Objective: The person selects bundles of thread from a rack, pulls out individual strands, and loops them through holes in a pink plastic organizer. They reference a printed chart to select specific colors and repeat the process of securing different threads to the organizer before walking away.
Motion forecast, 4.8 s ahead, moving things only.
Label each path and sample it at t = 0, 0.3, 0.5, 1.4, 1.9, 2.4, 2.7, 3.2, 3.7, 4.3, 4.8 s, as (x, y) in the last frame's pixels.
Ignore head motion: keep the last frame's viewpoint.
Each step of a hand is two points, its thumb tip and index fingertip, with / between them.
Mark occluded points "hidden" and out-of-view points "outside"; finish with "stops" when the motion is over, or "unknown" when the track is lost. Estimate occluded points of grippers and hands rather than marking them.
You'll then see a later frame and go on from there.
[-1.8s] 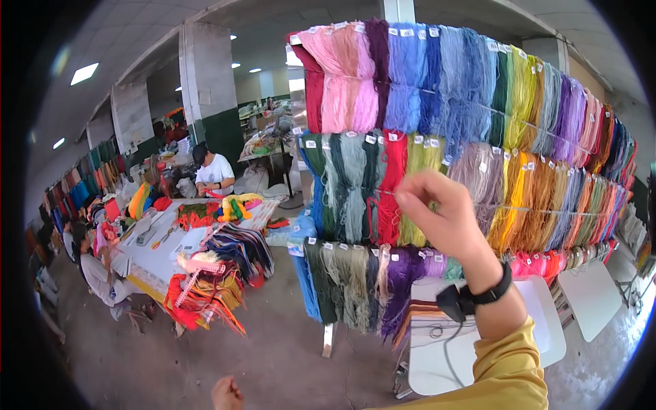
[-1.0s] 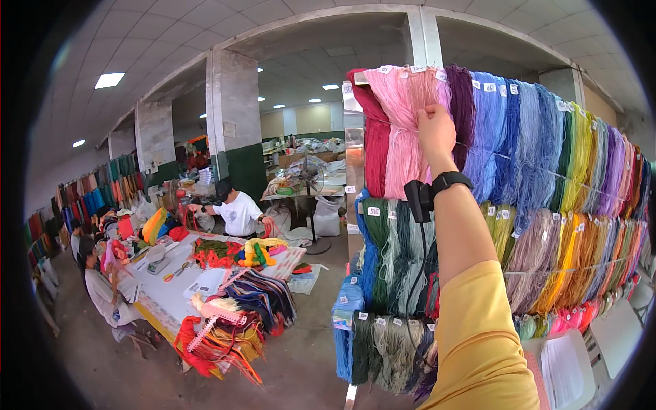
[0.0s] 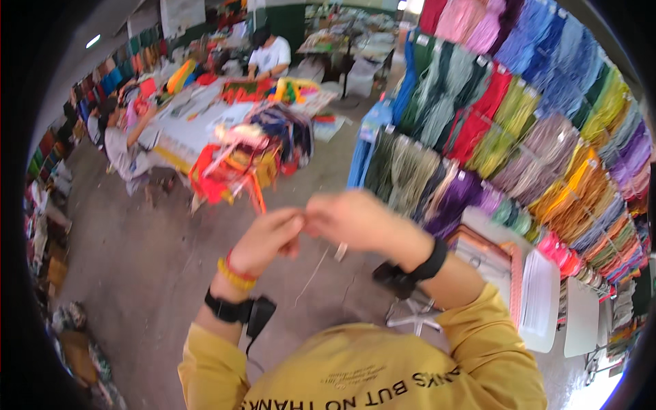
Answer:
light pink thread strand: (313, 264) (351, 220) (403, 236) (543, 285) (531, 295) (533, 296) (533, 296) (535, 291) (481, 271) (476, 271) (476, 271)
left hand: (301, 221)/(311, 223) (340, 218)/(336, 227) (425, 214)/(416, 225) (507, 288)/(501, 291) (505, 287)/(501, 292) (501, 287)/(500, 290) (502, 286)/(501, 287) (509, 276)/(510, 277) (460, 240)/(461, 243) (496, 296)/(492, 289) (498, 307)/(499, 289)
right hand: (311, 228)/(313, 220) (359, 227)/(361, 222) (388, 251)/(388, 250) (579, 272)/(582, 266) (510, 290)/(508, 288) (511, 286)/(511, 285) (511, 287)/(510, 283) (509, 288)/(509, 285) (510, 290)/(513, 281) (526, 304)/(528, 297) (517, 313)/(523, 300)

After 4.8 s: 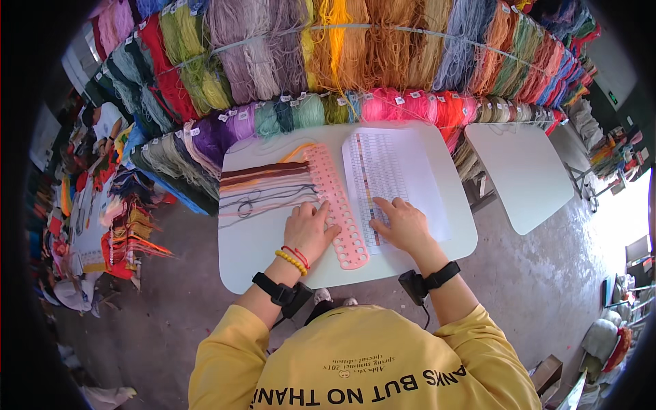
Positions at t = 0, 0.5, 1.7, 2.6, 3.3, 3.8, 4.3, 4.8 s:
right hand: (376, 224)/(380, 201) (371, 222)/(380, 190) (371, 219)/(382, 186) (378, 212)/(385, 188) (378, 205)/(386, 186) (347, 54)/(349, 57) outside outside

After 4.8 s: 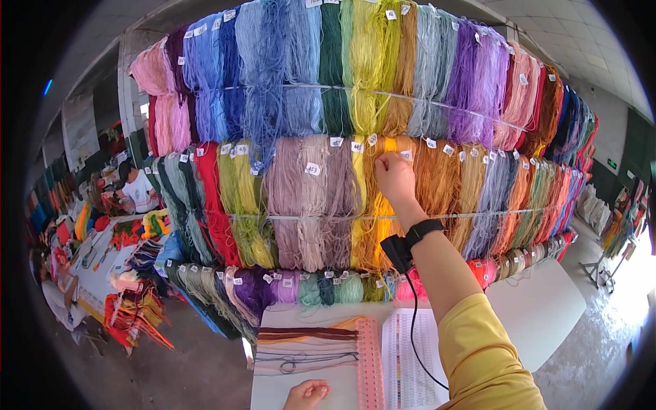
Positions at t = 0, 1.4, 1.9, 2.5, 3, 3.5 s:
golden tan thread strand: (380, 174) (498, 273) (510, 351) (426, 361) stops
left hand: (325, 390)/(327, 385) (359, 377)/(362, 372) (356, 369)/(358, 369) stops
right hand: (379, 163)/(383, 163) (525, 278)/(523, 281) (485, 330)/(484, 324) (371, 368)/(373, 367) stops

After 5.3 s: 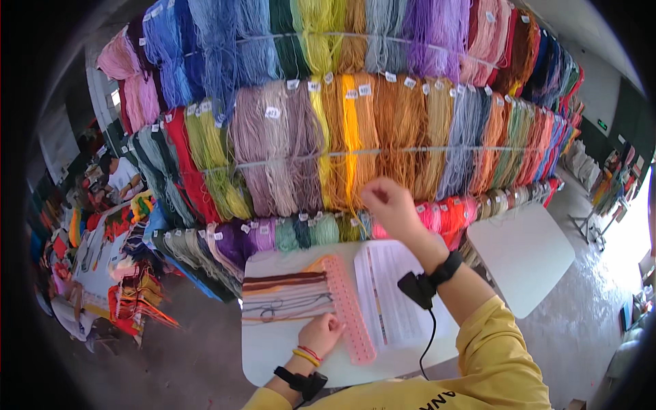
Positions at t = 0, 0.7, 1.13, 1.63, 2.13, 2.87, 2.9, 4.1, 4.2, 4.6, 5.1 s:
orange-brown thread strand: hidden hidden (380, 115) (433, 138) (496, 271) (411, 316) (411, 316) (400, 314) (398, 313) (392, 315) (287, 326)
left hand: (342, 326)/(334, 325) (340, 329)/(335, 324) (342, 329)/(336, 325) (336, 331)/(329, 328) (335, 325)/(328, 322) (331, 318)/(335, 319) (332, 318)/(335, 319) (314, 316)/(317, 315) (311, 316)/(313, 314) (317, 314)/(322, 314) (243, 306)/(233, 292)
right hand: (364, 196)/(364, 195) (373, 97)/(376, 98) (379, 94)/(376, 97) (483, 159)/(479, 159) (527, 273)/(526, 272) (346, 311)/(345, 310) (346, 311)/(346, 310) (342, 314)/(342, 310) (342, 315)/(343, 311) (334, 327)/(336, 315) (340, 325)/(341, 308)

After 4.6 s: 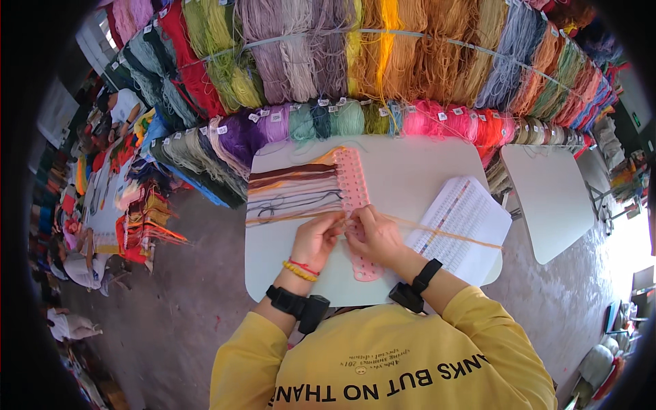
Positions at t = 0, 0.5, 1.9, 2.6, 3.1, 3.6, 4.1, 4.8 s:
pink plastic thread organizer: (357, 212) (364, 212) (369, 221) stops
orange-brown thread strand: (420, 227) (296, 231) stops
left hand: (334, 216)/(340, 217) (248, 207)/(238, 192) (359, 254)/(356, 235) (360, 251)/(357, 231) (355, 250)/(353, 233) (266, 176)/(266, 173) (258, 134)/(254, 134) (254, 129)/(257, 135)
right hand: (352, 233)/(356, 220) (360, 231)/(363, 211) (421, 240)/(423, 221) unknown

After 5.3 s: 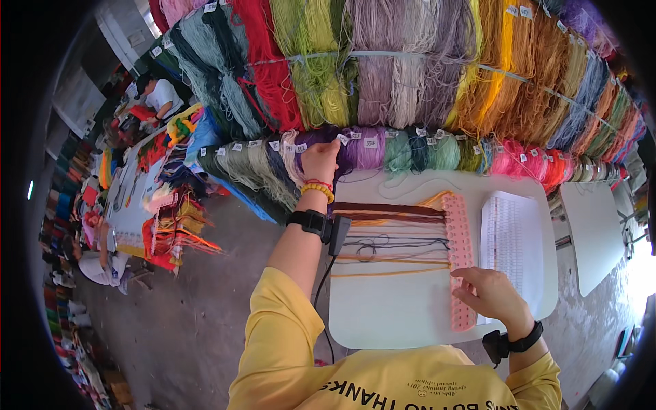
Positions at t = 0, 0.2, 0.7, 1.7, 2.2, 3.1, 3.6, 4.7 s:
dark purple thread strand: (334, 152) (329, 152) (290, 149) (276, 281) (552, 215) (588, 182) (580, 140) (516, 245)
left hand: (337, 141)/(336, 149) (327, 144)/(328, 151) (273, 158)/(281, 161) (110, 267)/(129, 258) (507, 190)/(501, 202) (590, 154)/(581, 158) (617, 76)/(601, 89) (463, 257)/(457, 262)
right hand: (461, 293)/(458, 276) (461, 295)/(461, 278) (431, 286)/(428, 268) (400, 279)/(383, 257) (613, 223)/(611, 217) (594, 218)/(590, 222) (582, 218)/(579, 225) (478, 268)/(480, 229)

